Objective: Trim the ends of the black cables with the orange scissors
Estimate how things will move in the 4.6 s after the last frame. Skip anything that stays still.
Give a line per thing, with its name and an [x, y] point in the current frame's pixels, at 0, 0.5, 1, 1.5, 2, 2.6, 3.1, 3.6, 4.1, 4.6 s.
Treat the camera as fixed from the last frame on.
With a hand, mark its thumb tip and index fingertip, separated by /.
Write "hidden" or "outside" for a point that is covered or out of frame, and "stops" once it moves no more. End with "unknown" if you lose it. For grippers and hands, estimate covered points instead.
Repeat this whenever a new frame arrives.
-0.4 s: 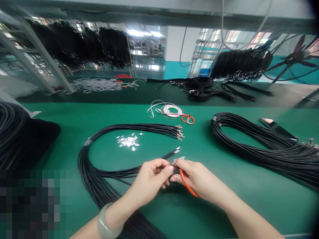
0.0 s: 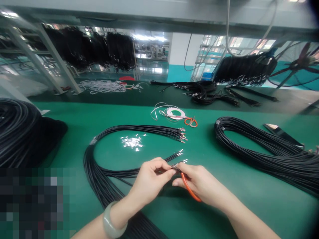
orange-handled scissors: [187, 183] [195, 171] [197, 171] [198, 155] [144, 142] [187, 162] [191, 166] [192, 169] [191, 185] [189, 180]
black cable: [168, 169] [166, 167] [169, 167] [171, 167] [166, 163] [165, 162] [168, 165] stops
left hand: [176, 170]/[174, 175] [174, 166]/[172, 171] [179, 168]/[176, 168] [181, 173]/[182, 172] [169, 163]/[168, 159] [169, 159]/[167, 160] [173, 163]/[170, 164] [168, 162]/[168, 164] [167, 160]/[168, 163] [169, 164]/[172, 164]
right hand: [173, 182]/[179, 180] [177, 168]/[182, 163] [178, 165]/[186, 158] [182, 151]/[188, 147] [134, 144]/[138, 139] [168, 156]/[174, 149] [171, 163]/[178, 154] [174, 159]/[180, 154] [174, 187]/[181, 194] [171, 177]/[172, 186]

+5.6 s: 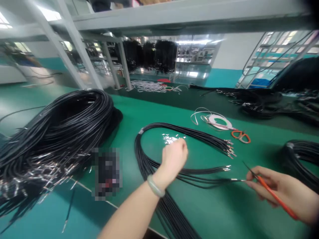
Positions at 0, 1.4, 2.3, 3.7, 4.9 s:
orange-handled scissors: [269, 190] [235, 177] [237, 180] [260, 210] [246, 203]
black cable: hidden [215, 179] [212, 170] [229, 180] [221, 179]
left hand: [184, 147]/[186, 149] [210, 195]/[210, 193] [206, 186]/[209, 185] [241, 181]/[235, 181] [235, 182]/[230, 183]
right hand: [243, 177]/[247, 179] [227, 176]/[225, 169] [228, 177]/[225, 168] [234, 199]/[236, 192] [226, 195]/[229, 194]

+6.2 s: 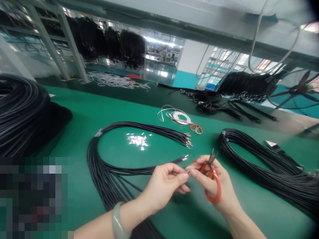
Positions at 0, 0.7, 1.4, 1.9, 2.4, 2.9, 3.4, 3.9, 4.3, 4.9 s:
orange-handled scissors: [212, 178] [213, 174] [208, 175] [191, 190] [191, 189] [194, 187] [203, 177] [209, 176] [213, 169] [210, 182]
black cable: [179, 174] [180, 173] [177, 171] [173, 171] [174, 173] [175, 172] [175, 170] [179, 173] [184, 182] [179, 172]
left hand: [192, 173]/[186, 176] [192, 174]/[189, 181] [190, 177]/[182, 176] [181, 171]/[176, 173] [180, 172]/[180, 175] [184, 173]/[185, 175] [188, 172]/[183, 173] [189, 173]/[189, 183] [195, 185]/[190, 191] [191, 173]/[184, 174]
right hand: [192, 171]/[197, 163] [192, 170]/[197, 161] [192, 169]/[192, 164] [177, 185]/[182, 179] [176, 183]/[182, 181] [179, 184]/[185, 182] [186, 168]/[192, 165] [189, 170]/[193, 163] [198, 164]/[197, 161] [192, 172]/[196, 170]

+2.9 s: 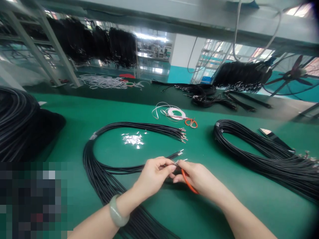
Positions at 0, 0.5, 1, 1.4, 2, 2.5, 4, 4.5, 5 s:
orange-handled scissors: [187, 180] [193, 170] [199, 168] [203, 162] [200, 174] [152, 145] [194, 167] stops
black cable: [168, 167] [168, 166] [171, 169] [177, 176] [172, 168] [175, 176] [168, 166] stops
left hand: [176, 167]/[177, 170] [180, 167]/[176, 168] [180, 168]/[181, 177] [186, 178]/[183, 184] [182, 167]/[177, 169] [185, 177]/[184, 177] [180, 166]/[174, 168] stops
right hand: [173, 178]/[179, 177] [178, 163]/[183, 159] [180, 164]/[185, 157] [188, 158]/[188, 156] [183, 167]/[188, 164] [147, 145]/[145, 140] [178, 164]/[184, 156] stops

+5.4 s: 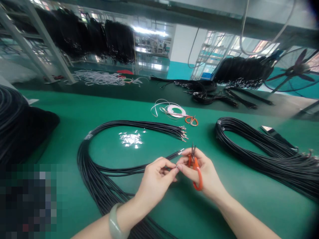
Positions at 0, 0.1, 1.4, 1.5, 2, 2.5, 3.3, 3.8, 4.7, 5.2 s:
orange-handled scissors: [196, 169] [197, 167] [206, 175] [204, 181] [196, 183] [193, 178] [204, 159] [208, 187] [198, 163] [210, 163]
black cable: [169, 169] [170, 169] [169, 160] [169, 160] [168, 164] [167, 163] [178, 164] [183, 207] [184, 210] [184, 210]
left hand: [180, 169]/[177, 171] [180, 170]/[178, 172] [173, 162]/[175, 163] [173, 161]/[175, 162] [176, 162]/[176, 163] [173, 162]/[175, 164] [132, 142]/[136, 141] [161, 170]/[165, 171] [175, 170]/[181, 166] [183, 166]/[186, 169]
right hand: [178, 166]/[184, 155] [178, 167]/[183, 155] [190, 170]/[187, 177] [191, 182]/[190, 188] [183, 179]/[182, 185] [181, 173]/[179, 182] [191, 156]/[192, 154] [195, 204]/[192, 185] [189, 163]/[189, 154] [195, 163]/[195, 156]

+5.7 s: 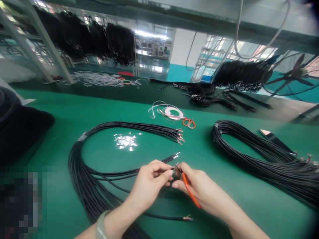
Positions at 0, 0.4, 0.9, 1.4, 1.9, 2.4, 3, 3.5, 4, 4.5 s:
orange-handled scissors: [189, 187] [187, 188] [187, 188] [185, 188] [188, 188] [195, 174] [196, 173] [191, 175] [189, 177] [193, 172]
left hand: [176, 172]/[175, 171] [175, 172]/[175, 172] [174, 173]/[176, 173] [172, 173]/[173, 177] [174, 174]/[174, 178] [177, 175]/[171, 176] [177, 174]/[177, 180] [173, 172]/[170, 176] [174, 172]/[169, 175] [175, 170]/[174, 176]
right hand: [173, 184]/[179, 181] [174, 180]/[181, 182] [172, 182]/[181, 183] [170, 183]/[179, 185] [171, 187]/[176, 186] [176, 170]/[182, 163] [177, 168]/[184, 160] [174, 171]/[181, 163] [173, 168]/[180, 162] [175, 168]/[181, 160]

